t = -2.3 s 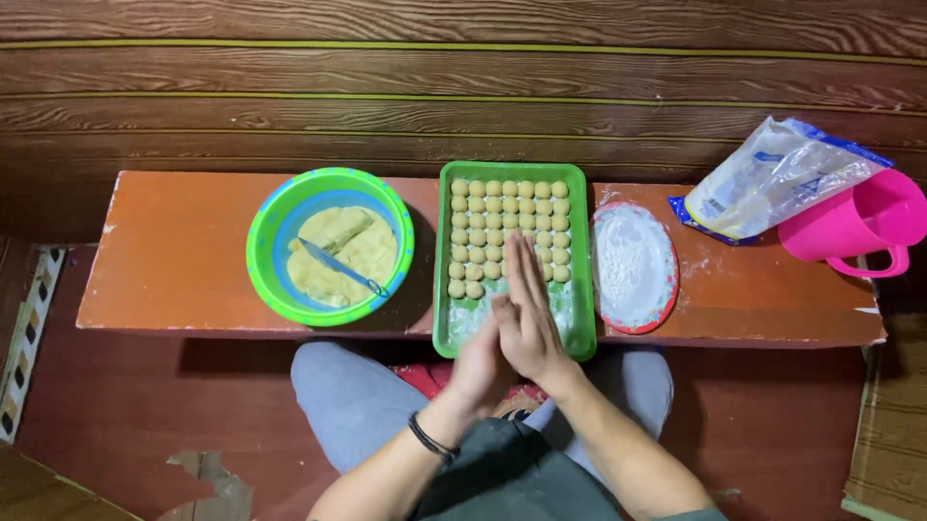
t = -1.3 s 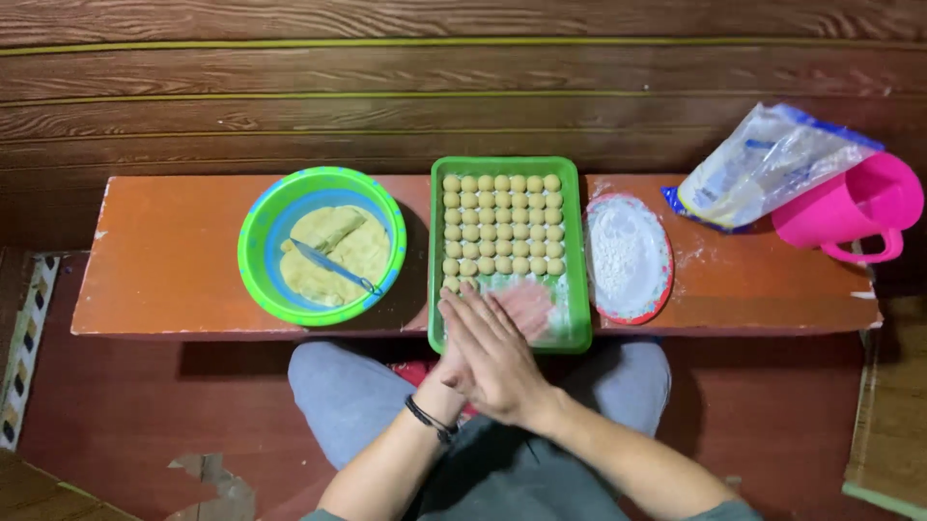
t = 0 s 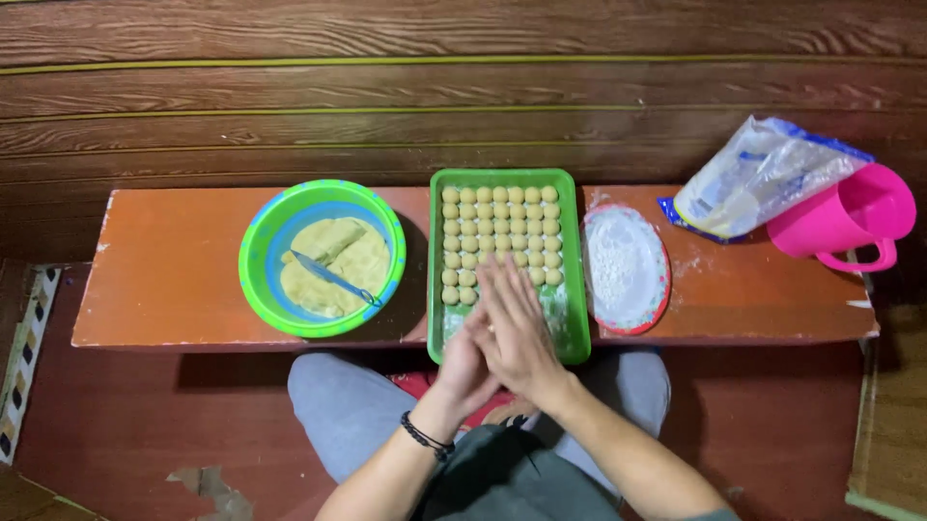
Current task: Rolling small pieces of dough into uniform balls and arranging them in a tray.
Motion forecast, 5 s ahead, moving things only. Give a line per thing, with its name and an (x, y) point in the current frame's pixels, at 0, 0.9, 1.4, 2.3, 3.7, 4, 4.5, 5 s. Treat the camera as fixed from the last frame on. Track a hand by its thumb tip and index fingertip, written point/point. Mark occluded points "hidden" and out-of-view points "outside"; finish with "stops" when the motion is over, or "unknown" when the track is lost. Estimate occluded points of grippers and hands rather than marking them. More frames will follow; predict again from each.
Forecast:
small dough ball: hidden hidden hidden (478, 328) (482, 335) (475, 333) (478, 340) (484, 348)
left hand: (473, 302)/(505, 288) (487, 299)/(505, 272) (459, 280)/(519, 276) (442, 284)/(485, 257) (442, 270)/(516, 266) (436, 277)/(497, 254) (444, 273)/(521, 268) (458, 280)/(533, 292)
right hand: (466, 325)/(476, 265) (468, 318)/(478, 262) (437, 341)/(438, 292) (490, 377)/(515, 299) (519, 351)/(539, 273) (478, 379)/(508, 305) (508, 377)/(525, 293) (485, 383)/(495, 298)

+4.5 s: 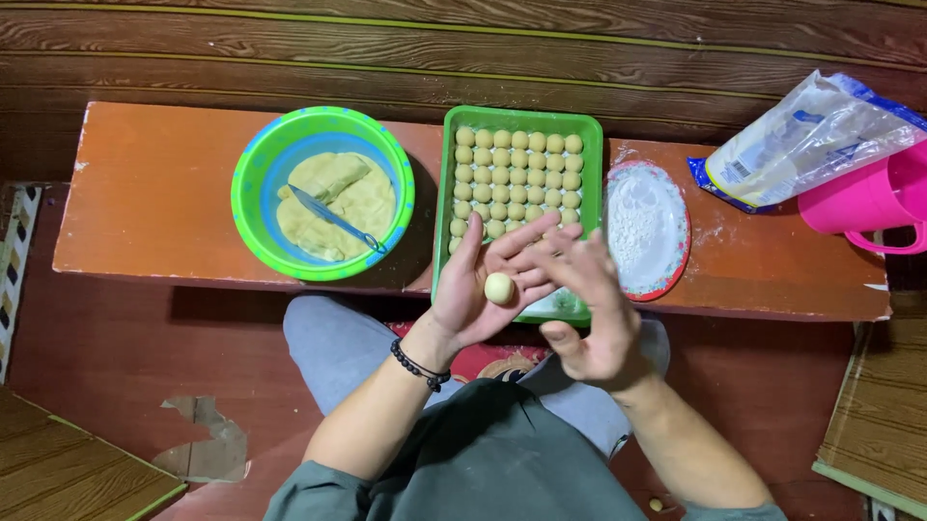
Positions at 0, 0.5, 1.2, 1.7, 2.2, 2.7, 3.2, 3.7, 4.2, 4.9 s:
small dough ball: (498, 287) (503, 296) (497, 281) (496, 284) (502, 292) (507, 301) (488, 273) (497, 291) (488, 277) (474, 278)
left hand: (466, 211)/(553, 211) (479, 220)/(561, 239) (455, 205)/(539, 198) (454, 211)/(534, 195) (468, 211)/(548, 209) (477, 206)/(561, 211) (460, 209)/(498, 176) (459, 215)/(531, 196) (452, 218)/(501, 199) (434, 234)/(459, 190)
right hand: (539, 331)/(565, 240) (513, 335)/(533, 244) (497, 326)/(519, 256) (486, 335)/(521, 256) (518, 320)/(547, 232) (501, 329)/(497, 264) (485, 330)/(515, 252) (517, 361)/(489, 345) (543, 314)/(526, 278) (497, 340)/(505, 270)

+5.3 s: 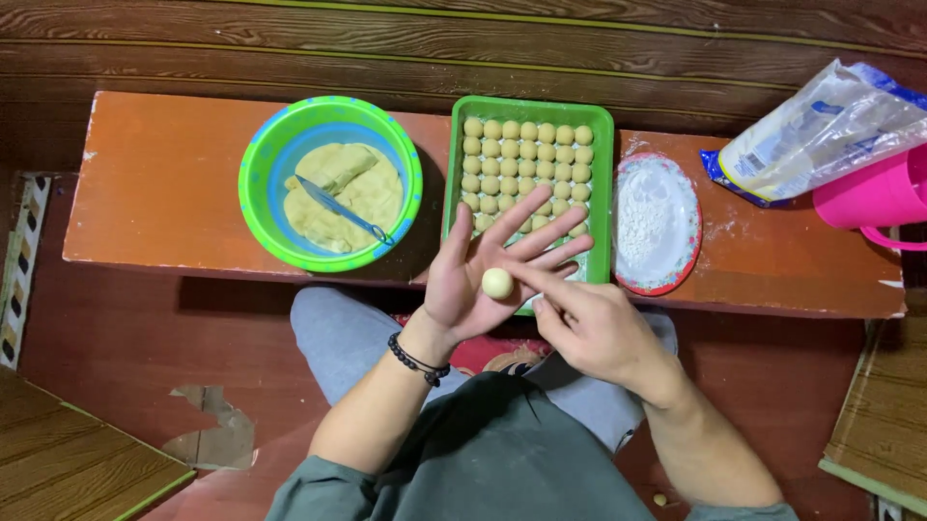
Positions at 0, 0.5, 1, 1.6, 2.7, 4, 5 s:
left hand: (454, 202)/(546, 186) (475, 203)/(561, 201) (477, 201)/(561, 208) (433, 219)/(509, 182) (481, 206)/(560, 207) (458, 222)/(511, 203) (454, 223)/(503, 194)
right hand: (533, 307)/(508, 272) (538, 304)/(507, 255) (534, 297)/(498, 255) (498, 286)/(504, 244) (498, 314)/(488, 265) (502, 298)/(528, 244) (526, 331)/(546, 258)

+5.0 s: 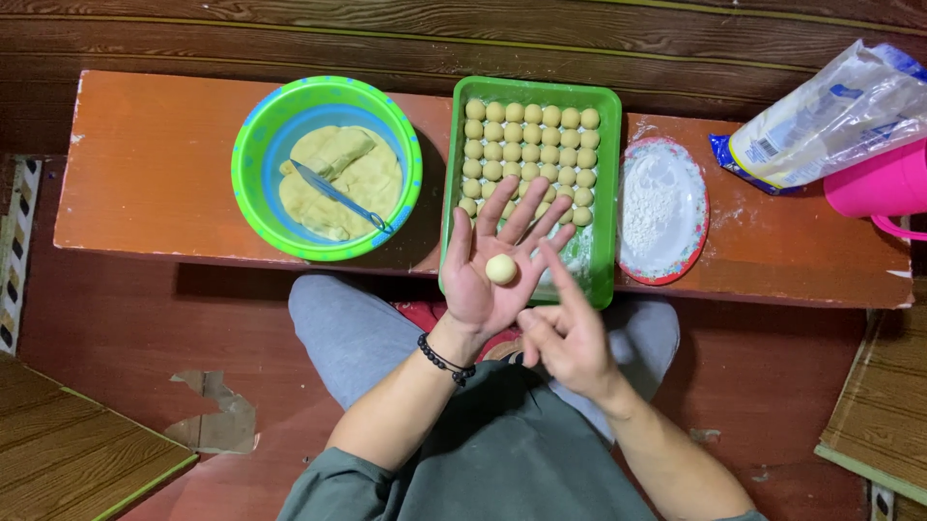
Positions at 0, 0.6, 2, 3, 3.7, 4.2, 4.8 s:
small dough ball: (501, 269) (510, 295) (510, 236) (503, 224) (501, 221) hidden hidden
left hand: (453, 207)/(506, 177) (472, 231)/(529, 210) (521, 268)/(511, 234) (501, 270)/(505, 225) (489, 233)/(507, 226) (564, 238)/(562, 176) (535, 235)/(520, 180)
right hand: (528, 319)/(549, 244) (506, 316)/(507, 276) (519, 260)/(522, 235) (508, 241)/(513, 221) (524, 233)/(526, 202) (584, 213)/(581, 145) (580, 220)/(551, 151)

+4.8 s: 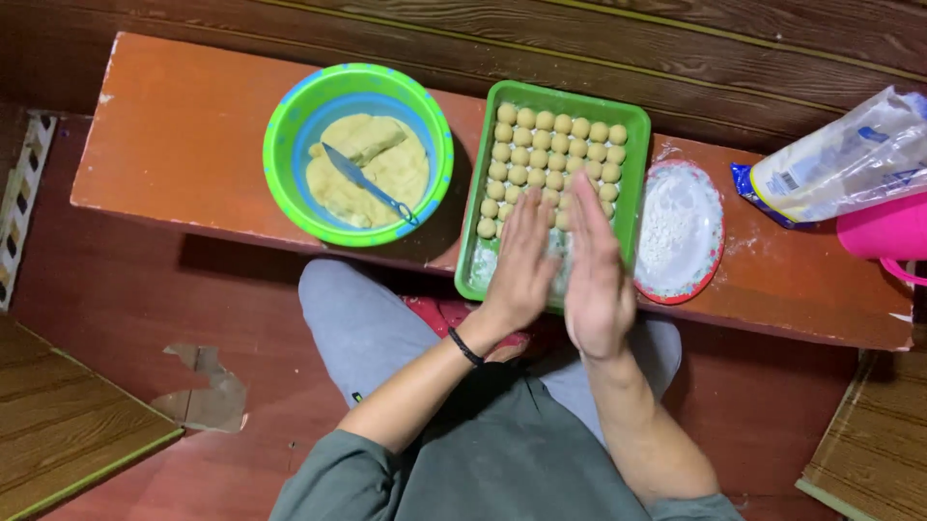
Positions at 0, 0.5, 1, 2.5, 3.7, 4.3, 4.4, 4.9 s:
blue plastic knife: (366, 184) (366, 184) (346, 138) (350, 128) (371, 163) (361, 147) (360, 141) (364, 151)
left hand: (559, 252)/(550, 197) (286, 150)/(273, 112) (305, 188)/(309, 172) (353, 180)/(338, 169) (335, 171)/(335, 160) (308, 161)/(303, 137) (311, 162)/(308, 140) (324, 153)/(317, 143)
right hand: (613, 242)/(587, 173) (427, 218)/(429, 183) (370, 171)/(366, 150) (357, 135)/(381, 148) (385, 179)/(395, 180) (353, 177)/(352, 160) (361, 175)/(361, 159) (377, 159)/(361, 143)

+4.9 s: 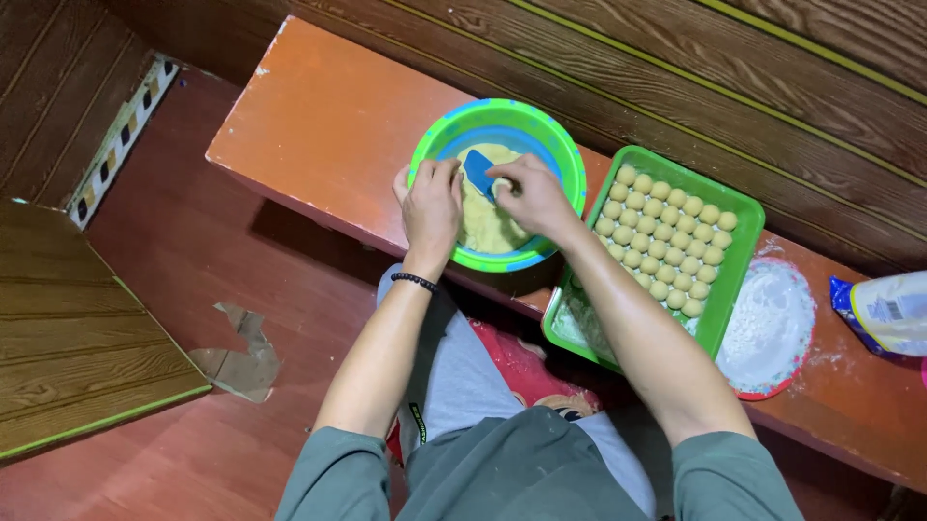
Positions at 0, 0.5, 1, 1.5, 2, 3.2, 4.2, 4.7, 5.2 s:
blue plastic knife: (485, 181) (503, 207) stops
flattened piece of dough: hidden (565, 265) (674, 353) (681, 375) (675, 361) (679, 365) (654, 355) (673, 348) (656, 346)
left hand: (461, 175)/(458, 164) (553, 253)/(557, 239) (678, 367)/(678, 340) (684, 376)/(682, 359) (685, 384)/(676, 367) (669, 384)/(669, 377) (664, 374)/(665, 359) (675, 376)/(681, 331) (656, 365)/(654, 346)
right hand: (502, 193)/(490, 175) (572, 281)/(580, 251) (679, 371)/(696, 343) (689, 383)/(688, 364) (679, 361)/(680, 348) (708, 335)/(681, 333) (664, 359)/(661, 328) (678, 339)/(669, 328) (660, 348)/(663, 330)

